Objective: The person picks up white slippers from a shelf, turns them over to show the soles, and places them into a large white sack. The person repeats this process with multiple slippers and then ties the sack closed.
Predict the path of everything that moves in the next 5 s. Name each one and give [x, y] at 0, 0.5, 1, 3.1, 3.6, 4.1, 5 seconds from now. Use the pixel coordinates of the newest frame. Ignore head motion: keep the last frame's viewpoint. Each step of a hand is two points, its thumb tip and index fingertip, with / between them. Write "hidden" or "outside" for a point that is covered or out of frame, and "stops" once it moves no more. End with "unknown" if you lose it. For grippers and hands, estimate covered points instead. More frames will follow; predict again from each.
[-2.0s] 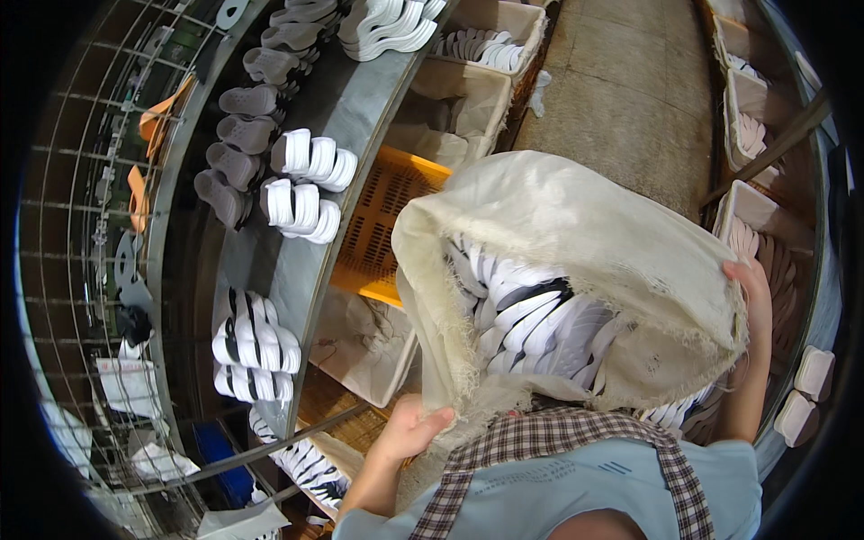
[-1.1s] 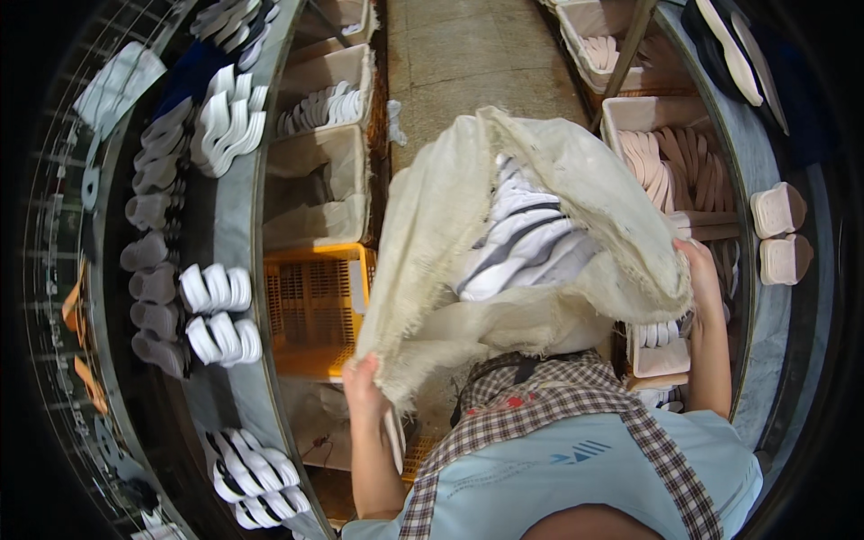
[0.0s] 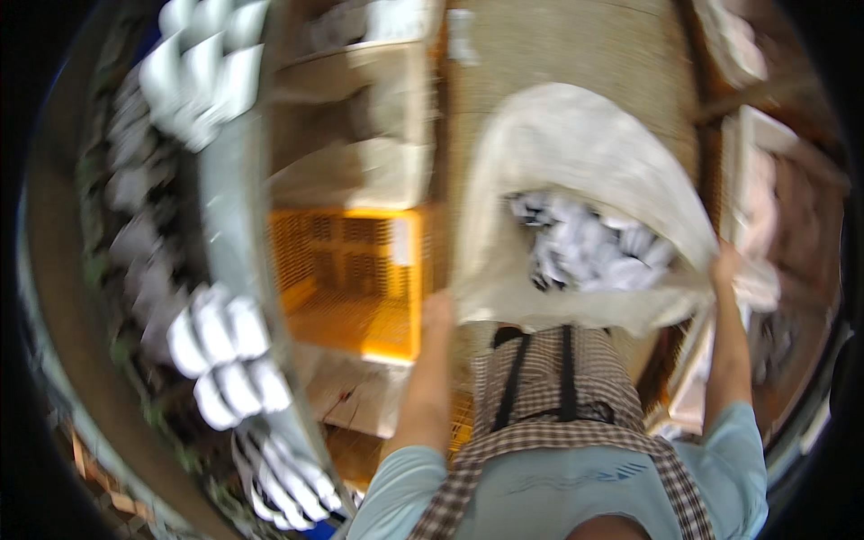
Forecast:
large white woven sack: [583, 216] [578, 214] [583, 210] outside stops
stack of white soles with black treads: [151, 290] [151, 290] [169, 272] [219, 372] [409, 417] [493, 391] [480, 379]
left hand: [448, 300]/[448, 301] [312, 440]/[313, 446] [178, 285]/[182, 280] [248, 466]/[265, 432] [326, 440]/[372, 409] [452, 361]/[503, 340] [417, 368]/[465, 327]
right hand: [721, 257]/[721, 239] [630, 261]/[630, 256] [621, 295]/[624, 290] [325, 338]/[349, 263] [499, 467]/[500, 336] [560, 363]/[506, 379] [552, 405]/[502, 370]

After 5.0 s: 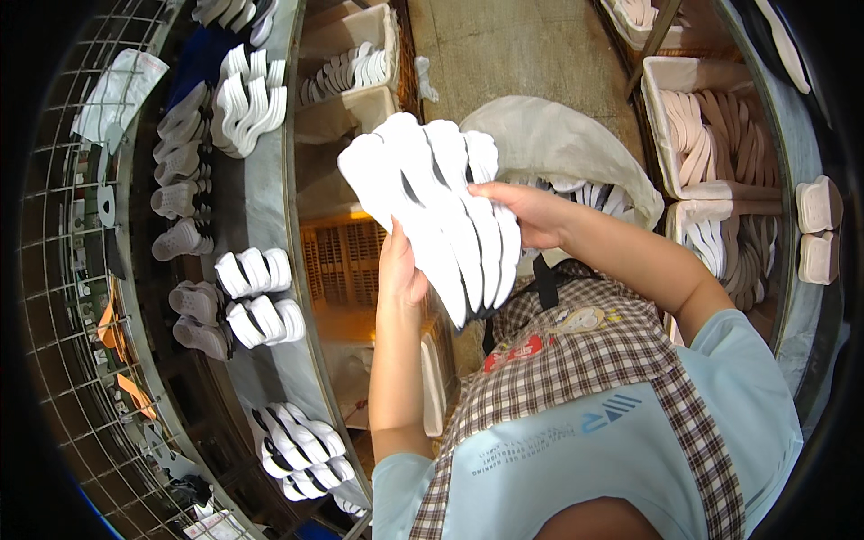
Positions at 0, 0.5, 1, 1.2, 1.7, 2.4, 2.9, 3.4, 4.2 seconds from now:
stack of white soles with black treads: [439, 216] [397, 178] [445, 225] [461, 222] [470, 254] [441, 249] [433, 269] [441, 258] [476, 249]
left hand: [399, 212]/[428, 199] [394, 220]/[396, 198] [411, 263]/[414, 227] [406, 265]/[413, 223] [435, 305]/[426, 240] [363, 276]/[393, 221] [360, 293]/[391, 230] [378, 270]/[387, 275] [402, 244]/[399, 229]
right hand: [469, 188]/[451, 209] [467, 221]/[459, 157] [503, 200]/[466, 166] [524, 226]/[485, 174] [527, 280]/[521, 238] [502, 186]/[465, 172] [513, 199]/[471, 206] [498, 213]/[469, 222] [477, 217]/[457, 218]

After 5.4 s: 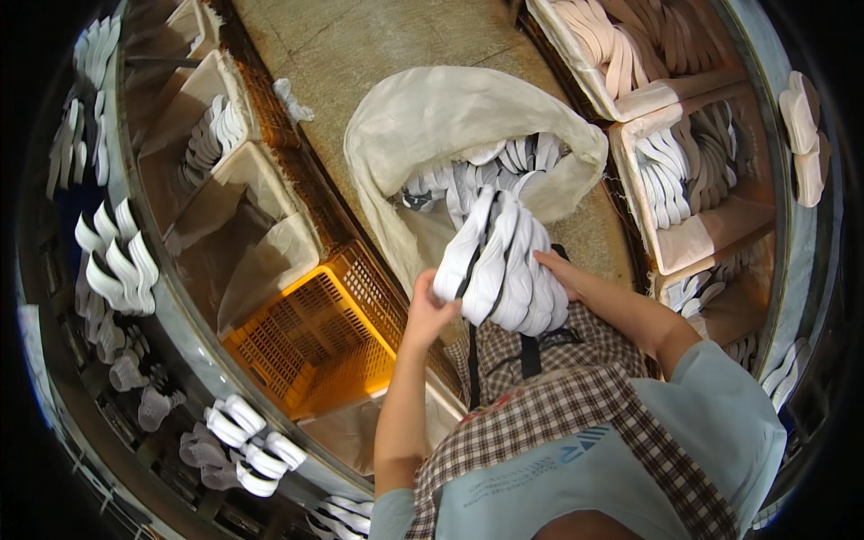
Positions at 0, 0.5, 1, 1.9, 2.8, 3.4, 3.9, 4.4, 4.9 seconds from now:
large white woven sack: [466, 162] [461, 169] [446, 187] [417, 207] [470, 198] stops
stack of white soles with black treads: [502, 266] [498, 189] [498, 189] [498, 189] hidden hidden hidden hidden hidden
stack of white soles with black treads: [200, 450] [200, 450] [200, 450] [198, 457] [339, 413] [391, 427] [416, 413] [417, 405] [426, 388]
left hand: [457, 302]/[441, 271] [430, 293]/[420, 280] [280, 534]/[280, 538] [223, 458]/[223, 446] [384, 422]/[360, 381] [348, 389]/[366, 353] [370, 392]/[394, 345] [389, 391]/[386, 348] [391, 371]/[404, 336]
right hand: [530, 253]/[526, 248] [522, 214]/[527, 207] [537, 205]/[536, 193] [508, 245]/[507, 230] [369, 354]/[335, 304] [395, 349]/[396, 353] [415, 298]/[425, 330] [421, 292]/[428, 330] [443, 284]/[441, 325]

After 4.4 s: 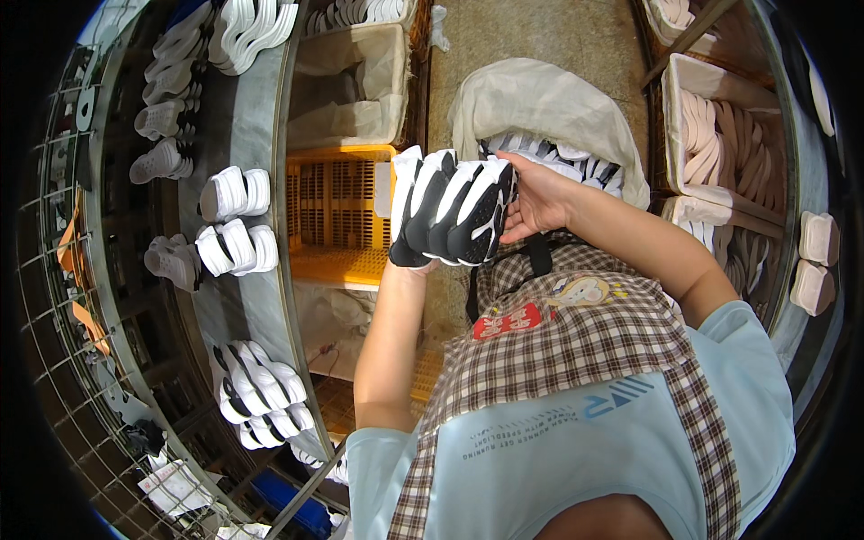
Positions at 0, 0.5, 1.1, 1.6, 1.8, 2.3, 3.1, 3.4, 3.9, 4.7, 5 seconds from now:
stack of white soles with black treads: [452, 208] [458, 214] [463, 211] [459, 203] [436, 175] [377, 131] [436, 179] [422, 181] [421, 187] [442, 188] [418, 204]
left hand: [440, 182]/[457, 156] [441, 185]/[467, 169] [451, 180]/[477, 167] [438, 176]/[465, 165] [408, 173]/[420, 160] [329, 185]/[344, 154] [381, 192]/[411, 160] [357, 214]/[391, 173] [353, 206]/[366, 213] [413, 204]/[428, 197] [408, 180]/[419, 169]
right hand: [497, 151]/[475, 193] [508, 166]/[483, 201] [513, 170]/[486, 201] [512, 157]/[486, 191] [495, 140]/[467, 159] [475, 155]/[449, 103] [548, 154]/[468, 122] [549, 161]/[473, 138] [530, 169]/[469, 153] [500, 214]/[481, 131] [501, 235]/[475, 122]

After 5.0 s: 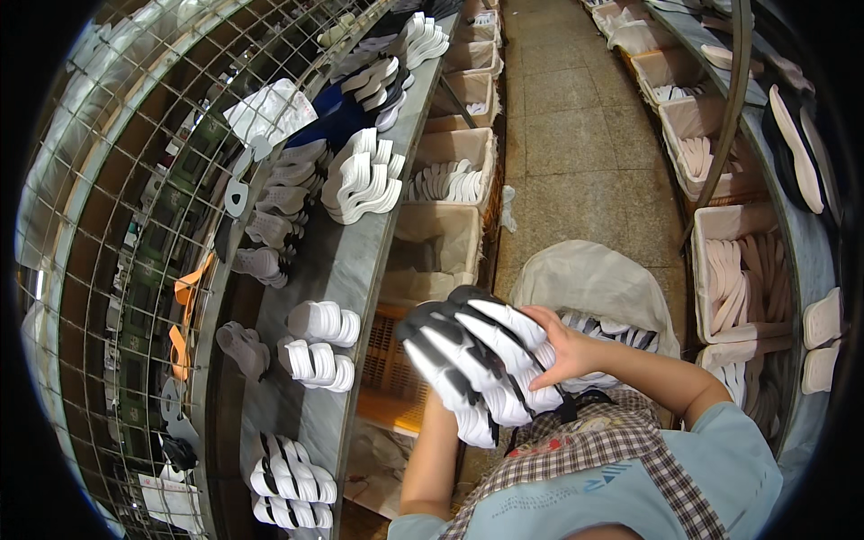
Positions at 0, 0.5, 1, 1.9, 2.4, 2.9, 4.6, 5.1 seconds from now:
large white woven sack: [594, 304] [594, 304] [594, 304] [594, 304] [594, 304] [594, 304] [587, 333] [574, 338]
stack of white soles with black treads: [479, 362] [479, 374] [476, 388] [464, 420] [501, 359] [487, 381] [592, 340] [592, 340]
left hand: [474, 346]/[482, 340] [467, 356]/[471, 341] [459, 375]/[463, 353] [466, 384]/[468, 368] [471, 354]/[472, 337] [313, 359]/[288, 364] [566, 410]/[572, 424] [566, 430]/[576, 428]
right hand: [535, 391]/[524, 309] [529, 396]/[523, 336] [521, 402]/[519, 352] [506, 406]/[512, 379] [514, 370]/[507, 330] [506, 367]/[491, 356] [606, 317]/[617, 307] [636, 290]/[638, 289]

